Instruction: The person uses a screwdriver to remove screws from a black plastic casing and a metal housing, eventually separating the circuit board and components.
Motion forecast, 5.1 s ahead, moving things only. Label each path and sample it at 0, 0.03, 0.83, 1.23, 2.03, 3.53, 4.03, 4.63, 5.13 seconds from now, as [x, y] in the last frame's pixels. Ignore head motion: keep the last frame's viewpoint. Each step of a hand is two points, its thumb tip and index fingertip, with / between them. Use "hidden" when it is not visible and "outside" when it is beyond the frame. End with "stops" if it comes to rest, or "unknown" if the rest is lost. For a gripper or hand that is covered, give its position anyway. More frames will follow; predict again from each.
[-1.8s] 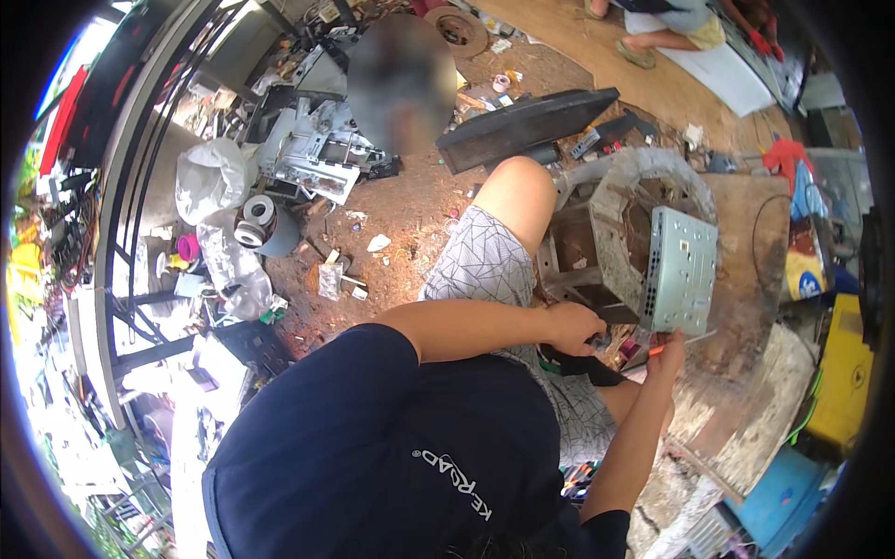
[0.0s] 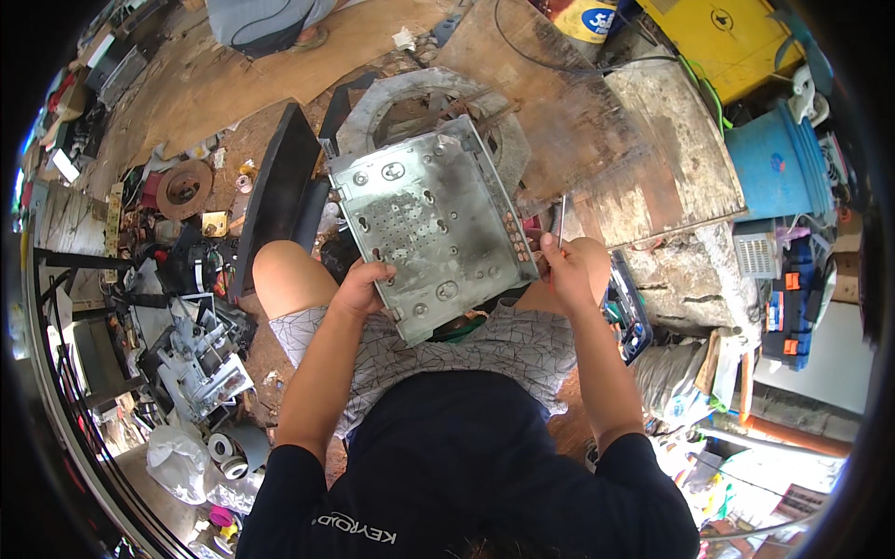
orange-handled screwdriver: [557, 240] [557, 242] [547, 259] [543, 268] [587, 254] [498, 281] [499, 276] [487, 284] [468, 279]
silver metal housing: [431, 228] [432, 229] [468, 183] [464, 197] [472, 194] [171, 384] [157, 383] stops
long black plastic strip: [147, 299] [147, 299] [147, 299] [147, 299] [147, 299] [147, 299] [147, 299] [141, 305] [198, 288]
left hand: [389, 271]/[406, 238] [389, 272]/[405, 237] [377, 215]/[374, 202] [442, 166]/[432, 128] [344, 204]/[346, 176] [184, 417]/[183, 409] [165, 306]/[147, 313] [167, 302]/[152, 307] [209, 324]/[201, 324]
right hand: [542, 235]/[528, 239] [541, 237]/[526, 241] [500, 262]/[521, 235] [494, 276]/[512, 249] [566, 259]/[549, 229] [474, 267]/[475, 264] [483, 285]/[486, 286] [474, 294]/[485, 293] [454, 285]/[464, 287]

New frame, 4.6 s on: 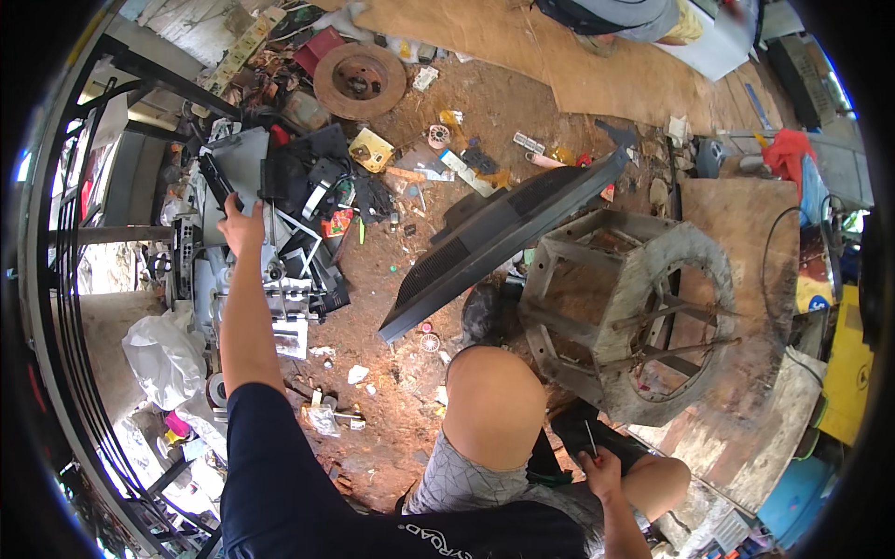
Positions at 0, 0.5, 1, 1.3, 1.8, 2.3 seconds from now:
orange-handled screwdriver: [596, 454] [588, 440] [601, 421] [600, 459] [593, 483] [510, 500]
long black plastic strip: [220, 182] [316, 245] [720, 322] [733, 420] [711, 448] hidden
left hand: [255, 203]/[232, 194] [306, 300]/[293, 291] [569, 427]/[553, 348] [616, 449]/[625, 397] [637, 456]/[656, 409] [577, 487]/[581, 418]
right hand: [582, 455]/[587, 456] [576, 438]/[578, 440] [608, 406]/[620, 374] [631, 459]/[647, 424] [755, 437]/[770, 414] unknown

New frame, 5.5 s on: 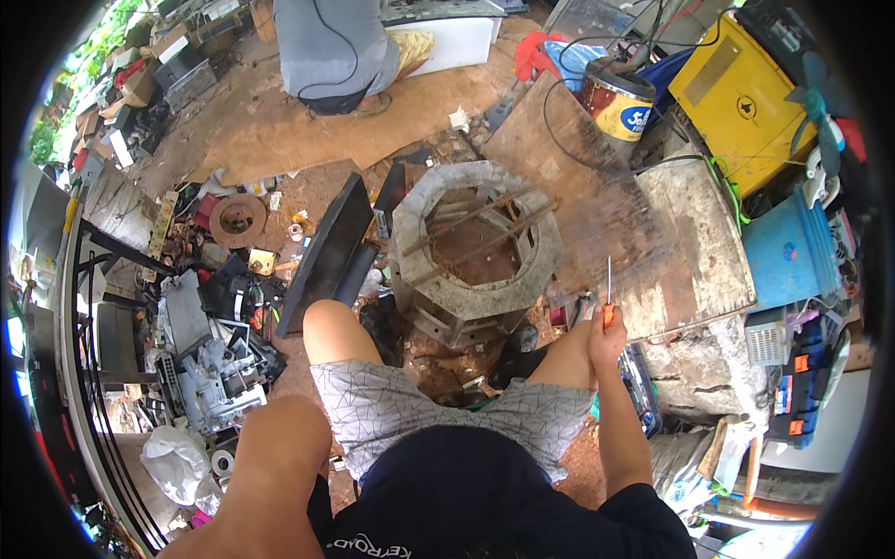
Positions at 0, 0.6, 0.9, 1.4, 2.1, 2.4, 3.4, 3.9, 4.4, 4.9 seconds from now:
orange-handled screwdriver: [608, 310] [608, 309] [607, 310] [611, 315] [604, 313] [609, 316] [621, 335] [615, 313] [571, 329] [567, 331]
black DVR box with silver port panel: [390, 196] [390, 196] [390, 196] [390, 196] [390, 196] [390, 196] [400, 187] [422, 101] [484, 288] [484, 287]
right hand: [598, 307]/[603, 316] [597, 306]/[603, 314] [599, 308]/[604, 316] [600, 312]/[605, 321] [595, 309]/[601, 318] [598, 312]/[603, 318] [607, 332]/[611, 335] [604, 309]/[601, 311] [533, 335]/[549, 336] [536, 334]/[543, 334]

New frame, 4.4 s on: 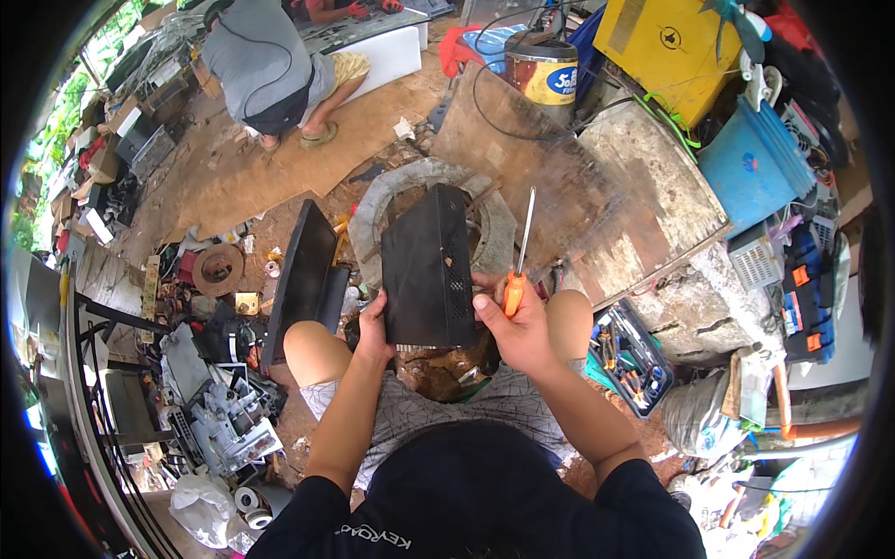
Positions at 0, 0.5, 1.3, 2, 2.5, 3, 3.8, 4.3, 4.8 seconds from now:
orange-handled screwdriver: [515, 286] [511, 289] [511, 242] [521, 241] [477, 231] [419, 242] [412, 238] [410, 241] [372, 236]
black DVR box with silver port panel: [428, 270] [427, 268] [446, 288] [450, 281] [453, 263] [445, 256] [448, 257] stops
left hand: [380, 287]/[405, 280] [383, 284]/[407, 278] [403, 291]/[420, 300] [419, 307]/[384, 259] [435, 288]/[423, 254] [437, 279]/[426, 250] stops
right hand: [476, 300]/[495, 299] [477, 298]/[488, 298] [497, 246]/[509, 252] [499, 242]/[514, 254] [482, 237]/[477, 224] [420, 244]/[418, 239] [413, 239]/[420, 238] [415, 247]/[426, 238] [385, 248]/[362, 235]

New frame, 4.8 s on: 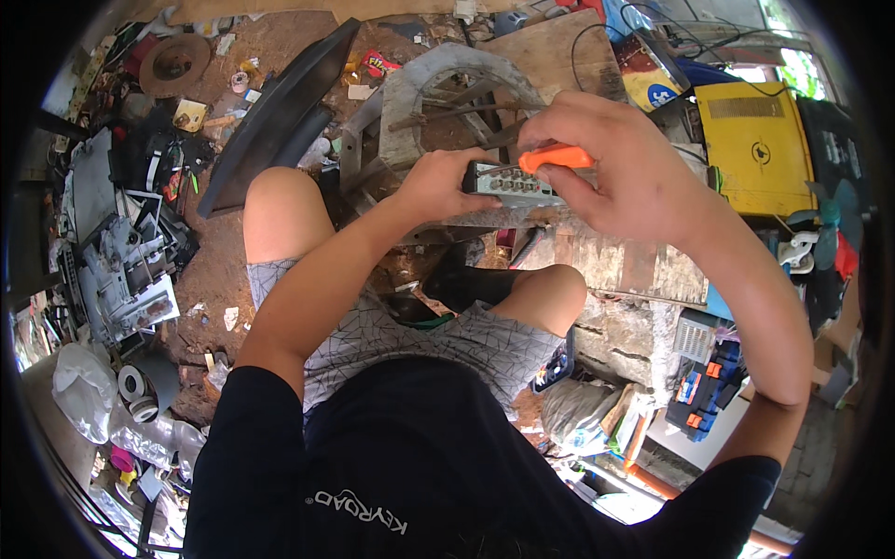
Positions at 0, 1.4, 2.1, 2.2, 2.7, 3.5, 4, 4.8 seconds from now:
orange-handled screwdriver: [550, 158] [549, 166] [550, 171] [541, 170] [599, 197] [649, 225] [651, 215] [650, 209]
left hand: [494, 207]/[491, 164] [493, 208]/[489, 165] [492, 208]/[488, 166] [492, 208]/[490, 166] [490, 208]/[487, 167] [482, 208]/[488, 168] stops
right hand: [550, 182]/[542, 150] [558, 174]/[544, 139] [564, 179]/[563, 156] [561, 185]/[560, 160] [564, 177]/[559, 160] [651, 231]/[645, 214] [651, 225]/[646, 211] [650, 218]/[644, 201]

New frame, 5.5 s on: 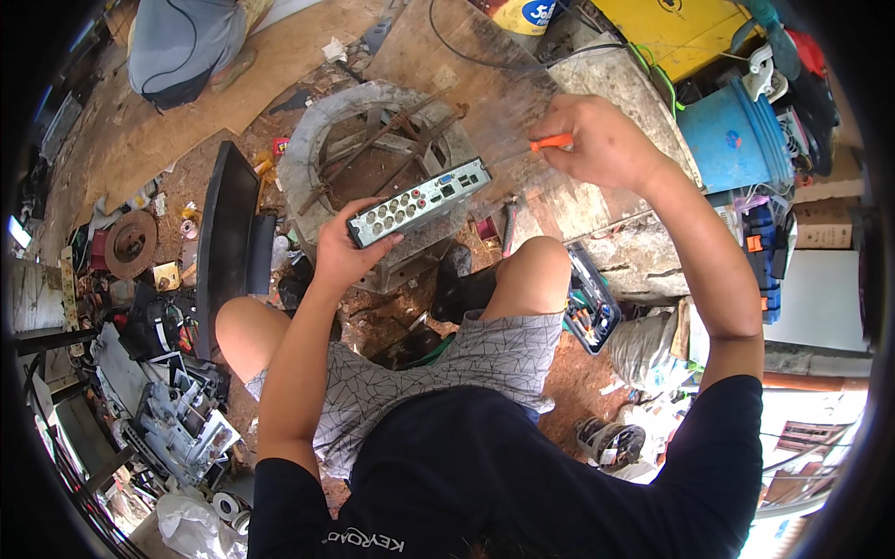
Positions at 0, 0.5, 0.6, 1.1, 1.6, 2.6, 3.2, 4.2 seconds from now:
orange-handled screwdriver: [548, 143] [535, 142] [534, 140] [527, 130] [520, 118] [521, 118] [524, 120] [538, 110]
right hand: [555, 152]/[540, 138] [545, 145]/[550, 143] [545, 147]/[547, 143] [522, 137]/[515, 127] [521, 125]/[509, 106] [519, 124]/[496, 83] [528, 125]/[516, 95] [552, 129]/[550, 112]

